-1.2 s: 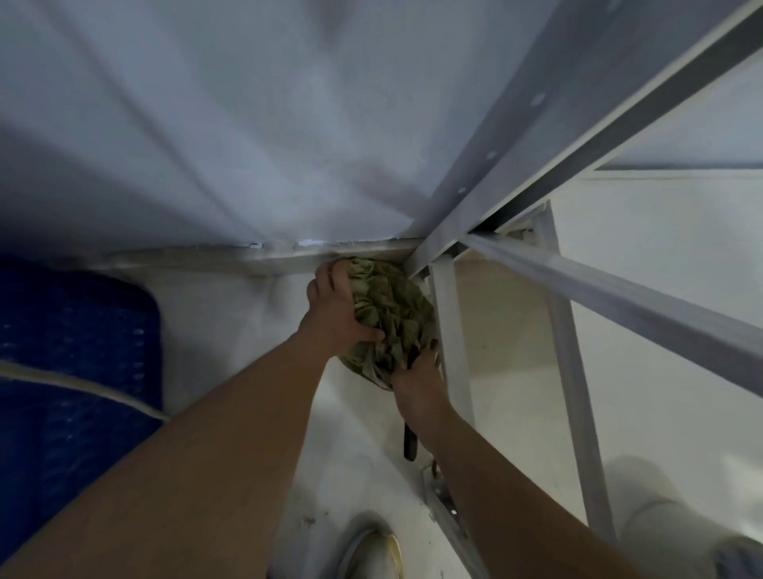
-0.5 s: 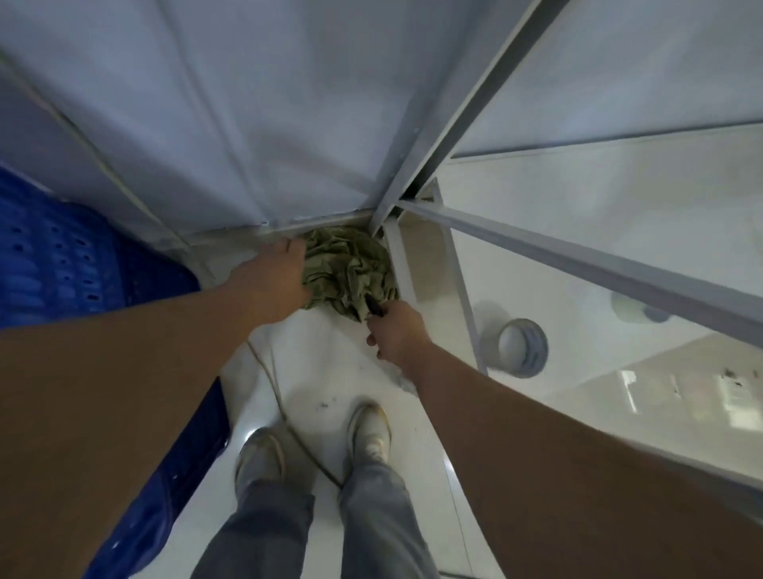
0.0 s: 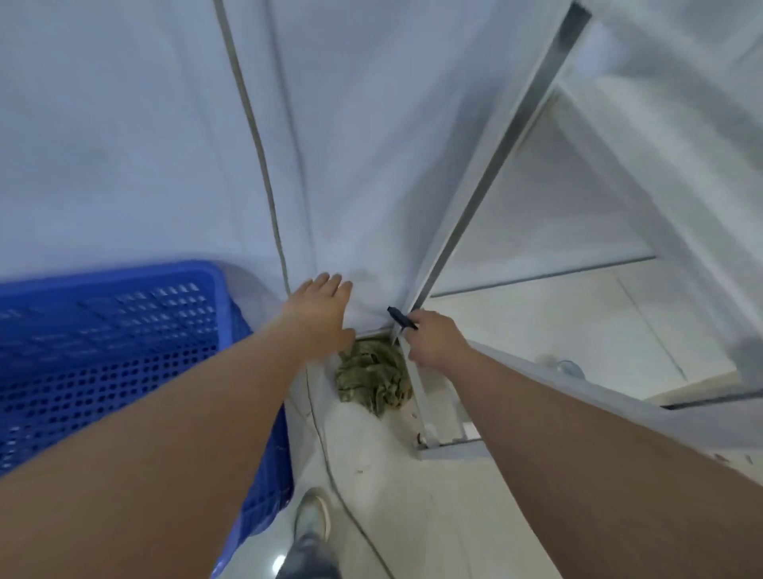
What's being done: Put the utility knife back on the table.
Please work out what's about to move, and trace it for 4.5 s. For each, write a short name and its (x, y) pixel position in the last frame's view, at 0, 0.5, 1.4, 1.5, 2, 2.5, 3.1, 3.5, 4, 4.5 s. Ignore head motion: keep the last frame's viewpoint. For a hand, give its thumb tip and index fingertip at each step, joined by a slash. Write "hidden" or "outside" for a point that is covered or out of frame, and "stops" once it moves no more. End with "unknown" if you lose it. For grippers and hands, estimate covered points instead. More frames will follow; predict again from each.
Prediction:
black utility knife: (407, 320) (197, 289) hidden hidden hidden hidden hidden hidden hidden hidden
right hand: (411, 328)/(401, 331) (231, 334)/(232, 339) unknown

